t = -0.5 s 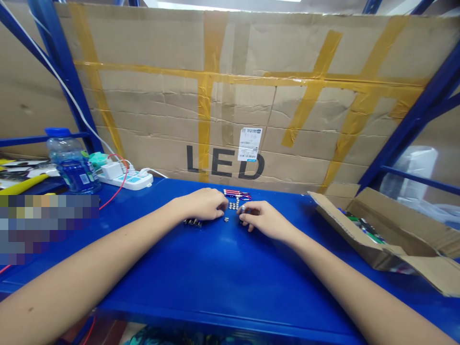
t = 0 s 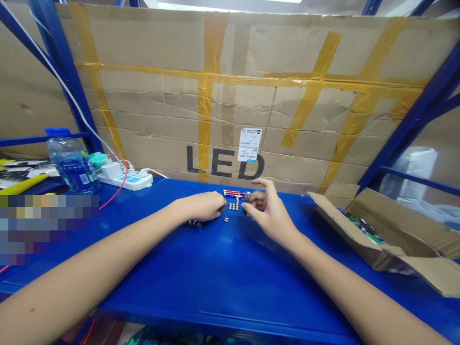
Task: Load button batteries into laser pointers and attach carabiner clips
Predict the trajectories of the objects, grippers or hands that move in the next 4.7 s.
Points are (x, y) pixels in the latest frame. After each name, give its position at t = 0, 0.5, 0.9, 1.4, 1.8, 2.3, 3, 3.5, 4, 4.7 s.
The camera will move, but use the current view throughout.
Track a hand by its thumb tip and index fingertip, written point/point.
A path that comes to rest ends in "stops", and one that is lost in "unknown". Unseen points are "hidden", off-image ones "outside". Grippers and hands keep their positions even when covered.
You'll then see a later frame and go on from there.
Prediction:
green laser pointer: (245, 206) (245, 204) (243, 209) (247, 207) (245, 207) (243, 211) (241, 213) (222, 182) (231, 197) (235, 201)
silver end cap: (226, 219) (226, 219) (226, 219) (226, 219) (226, 219) (226, 219) (226, 219) (226, 219) (246, 197) (245, 201)
button battery: hidden (227, 201) (240, 202) (241, 230) (243, 258) (243, 206) (239, 206) hidden hidden hidden
left hand: (218, 212)/(219, 216) (219, 210)/(220, 212) (237, 205)/(235, 207) (252, 251)/(251, 252) (238, 263)/(243, 269) (242, 206)/(244, 208) (241, 210)/(242, 204) (232, 187)/(231, 186) (241, 196)/(240, 193) (242, 204)/(244, 202)
right hand: (244, 204)/(250, 187) (243, 206)/(246, 196) (245, 212)/(238, 211) (247, 213)/(247, 213) (245, 213)/(246, 215) (245, 217)/(240, 215) (239, 214)/(239, 216) (231, 216)/(227, 213) (249, 199)/(246, 200) (247, 201)/(247, 204)

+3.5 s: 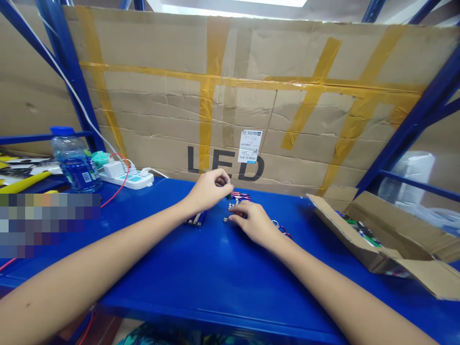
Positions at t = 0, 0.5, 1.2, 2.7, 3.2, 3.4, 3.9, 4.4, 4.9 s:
green laser pointer: (221, 182) (231, 197) (235, 201) (237, 208) (238, 207) (239, 208) (241, 207) (242, 208) (244, 213)
silver end cap: (226, 219) (245, 198) (244, 201) (242, 208) (243, 208) (243, 208) (245, 209) (245, 208) (247, 213)
left hand: (231, 187)/(230, 186) (240, 197)/(239, 194) (241, 204)/(243, 202) (240, 210)/(239, 213) (238, 210)/(241, 210) (238, 209)/(241, 210) (239, 209)/(239, 210) (242, 205)/(241, 213) (241, 214)/(239, 219)
right hand: (230, 216)/(226, 213) (248, 200)/(245, 201) (246, 201)/(246, 205) (246, 209)/(251, 221) (246, 209)/(251, 221) (246, 208)/(251, 221) (247, 209)/(253, 222) (248, 209)/(255, 221) (246, 215)/(251, 223)

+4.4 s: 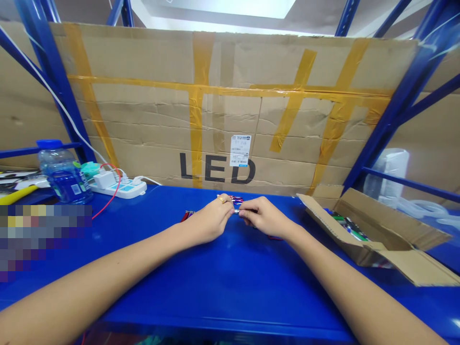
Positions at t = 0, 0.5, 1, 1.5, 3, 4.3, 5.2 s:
green laser pointer: (234, 212) (236, 217) (236, 206) (232, 205) (229, 201) (228, 207) (226, 214)
silver end cap: (237, 212) (239, 217) (239, 206) (237, 205) (235, 200) (230, 212) hidden
green carabiner clip: (252, 223) (252, 223) (252, 223) (252, 223) hidden hidden (230, 222)
left hand: (233, 209)/(234, 216) (233, 218)/(232, 223) (233, 210)/(232, 213) (229, 208)/(229, 210) (227, 203)/(228, 202) (226, 210)/(225, 210) (223, 217)/(223, 218)
right hand: (240, 213)/(247, 224) (238, 219)/(243, 226) (238, 209)/(243, 218) (234, 204)/(240, 214) (243, 226)/(238, 229) (239, 230)/(235, 232) (235, 223)/(235, 225)

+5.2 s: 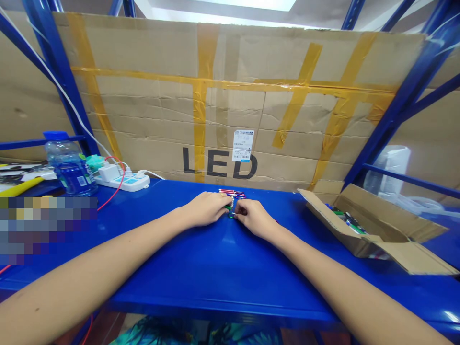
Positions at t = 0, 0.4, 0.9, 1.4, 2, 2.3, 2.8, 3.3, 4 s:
green laser pointer: (229, 206) (230, 209) (232, 211) (231, 211) (227, 200) (228, 195) (231, 201) stops
green carabiner clip: (232, 215) (233, 214) (235, 215) (234, 214) (240, 204) (243, 200) hidden hidden (250, 207)
left hand: (226, 209)/(226, 210) (227, 211)/(229, 213) (231, 210)/(237, 210) (226, 208)/(231, 209) (222, 201)/(223, 199) (222, 195)/(221, 193) (229, 203)/(228, 200) (214, 166)/(231, 178) (211, 165)/(231, 180)
right hand: (237, 215)/(237, 216) (237, 214)/(235, 220) (237, 215)/(236, 218) (236, 215)/(235, 219) (243, 204)/(235, 198) (246, 200)/(237, 197) (236, 207)/(228, 204) (238, 205)/(229, 202) (237, 205)/(233, 207)

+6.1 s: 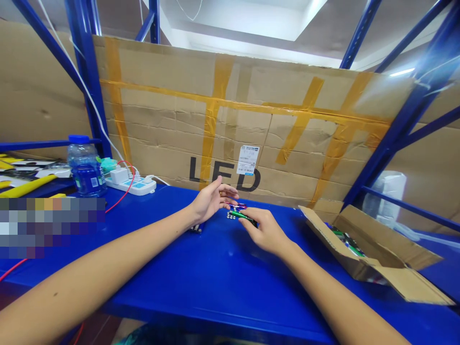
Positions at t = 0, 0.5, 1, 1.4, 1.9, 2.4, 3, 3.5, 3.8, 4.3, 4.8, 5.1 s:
green laser pointer: (238, 215) (239, 214) (239, 214) (239, 214) (243, 212) (243, 212) (243, 214) (241, 213) (241, 213) (241, 191) (233, 195) (232, 198)
left hand: (222, 174)/(237, 192) (222, 176)/(237, 194) (224, 177)/(238, 195) (224, 179)/(238, 197) (224, 180)/(237, 199) (223, 180)/(237, 199) (224, 180)/(238, 199) (224, 181)/(238, 200) (226, 181)/(238, 200) (235, 191)/(235, 191) (227, 195)/(229, 195) (225, 199)/(227, 199)
right hand: (240, 218)/(231, 217) (240, 217)/(232, 216) (240, 217)/(232, 216) (240, 217)/(231, 214) (245, 215)/(237, 212) (244, 214)/(236, 211) (243, 215)/(233, 211) (242, 216)/(232, 213) (241, 216)/(232, 210) (248, 195)/(243, 198) (243, 197)/(238, 200) (245, 202)/(238, 204)

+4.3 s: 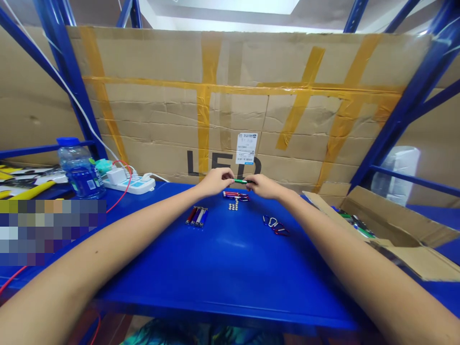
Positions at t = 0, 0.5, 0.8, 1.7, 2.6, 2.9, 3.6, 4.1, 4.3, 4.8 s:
green laser pointer: (241, 181) (233, 186) (232, 189) (236, 191) stops
blue laser pointer: (204, 217) (204, 217) (204, 217) (204, 217) (207, 213) (220, 214) (256, 203) stops
left hand: (234, 181)/(235, 182) (228, 187)/(229, 187) (226, 191)/(227, 191) (209, 202)/(211, 205) (212, 205)/(212, 209) (223, 206)/(224, 209) (241, 226)/(240, 229) (234, 202)/(239, 205) (236, 201)/(238, 203) (237, 203)/(242, 206)
right hand: (248, 185)/(244, 189) (244, 188)/(240, 191) (247, 193)/(240, 195) (225, 213)/(216, 210) (210, 229)/(210, 226) (225, 236)/(227, 235) (257, 208)/(254, 200) stops

